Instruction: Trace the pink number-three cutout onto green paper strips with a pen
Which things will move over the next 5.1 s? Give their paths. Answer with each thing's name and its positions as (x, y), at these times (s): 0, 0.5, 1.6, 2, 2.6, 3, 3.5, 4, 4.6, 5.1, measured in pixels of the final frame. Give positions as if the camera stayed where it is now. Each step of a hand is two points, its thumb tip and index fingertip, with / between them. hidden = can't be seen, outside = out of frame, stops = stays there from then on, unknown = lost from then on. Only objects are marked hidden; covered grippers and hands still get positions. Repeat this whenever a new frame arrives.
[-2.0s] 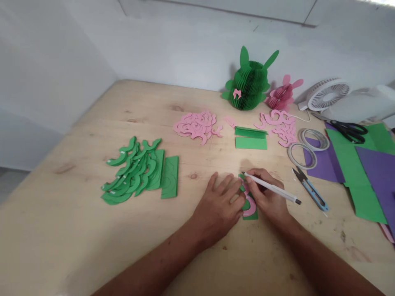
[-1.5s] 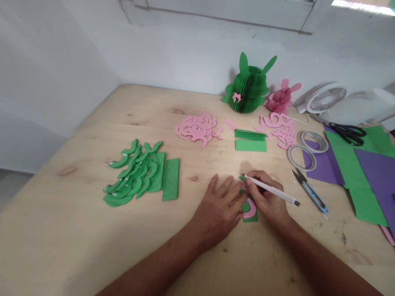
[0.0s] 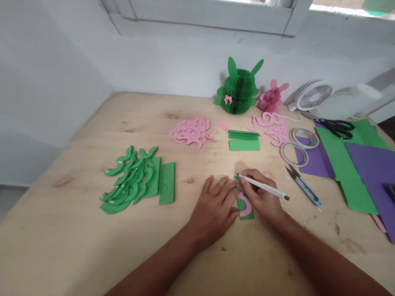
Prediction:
left hand: (239, 210)/(240, 192) (237, 210)/(240, 192) (236, 207)/(241, 214) (237, 208)/(244, 216) (238, 208)/(243, 216) (237, 207)/(242, 216) (238, 208)/(241, 216) (238, 210)/(243, 215) (239, 211)/(243, 217) (239, 210)/(241, 218)

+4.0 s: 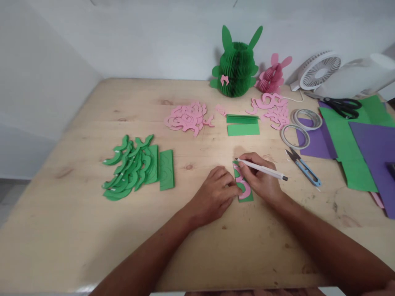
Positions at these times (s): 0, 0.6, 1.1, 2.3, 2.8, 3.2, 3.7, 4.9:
left hand: (237, 193)/(242, 197) (238, 193)/(242, 199) (238, 192)/(240, 200) (241, 193)/(243, 199) (242, 195)/(242, 199) (244, 195)/(241, 199) (243, 193)/(241, 200) (242, 194)/(239, 188)

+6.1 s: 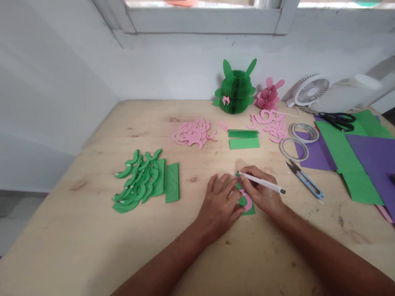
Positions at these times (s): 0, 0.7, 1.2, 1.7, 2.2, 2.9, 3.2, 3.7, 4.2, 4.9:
white pen: (262, 182) (264, 178) (265, 183) (259, 186) (255, 190) (265, 172) stops
right hand: (243, 177)/(240, 176) (242, 176)/(242, 176) (243, 177)/(239, 171) (240, 179)/(234, 173) (238, 179)/(231, 173) (243, 173)/(244, 174) stops

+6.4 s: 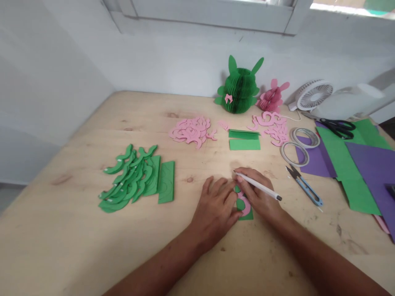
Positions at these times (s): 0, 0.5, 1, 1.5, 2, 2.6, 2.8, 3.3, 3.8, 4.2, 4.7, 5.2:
white pen: (258, 185) (265, 177) (264, 182) (260, 184) (264, 178) stops
right hand: (239, 179)/(233, 175) (242, 175)/(243, 177) (242, 178)/(239, 174) (241, 180)/(237, 175) (243, 177)/(241, 177) (242, 178)/(242, 179) stops

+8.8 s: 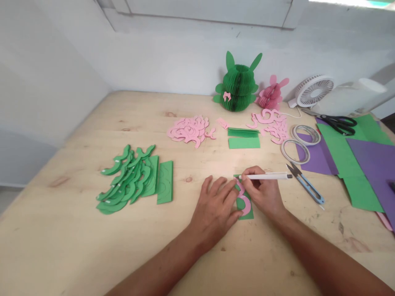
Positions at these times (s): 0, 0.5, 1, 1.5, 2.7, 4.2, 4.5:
white pen: (265, 177) (265, 177) (266, 177) (268, 177) (269, 178) (272, 176) (275, 170)
right hand: (243, 178)/(243, 181) (244, 178)/(243, 181) (245, 178)/(245, 181) (246, 179)/(245, 182) (247, 181)/(247, 184) (250, 180)/(249, 184) (251, 172)/(251, 176)

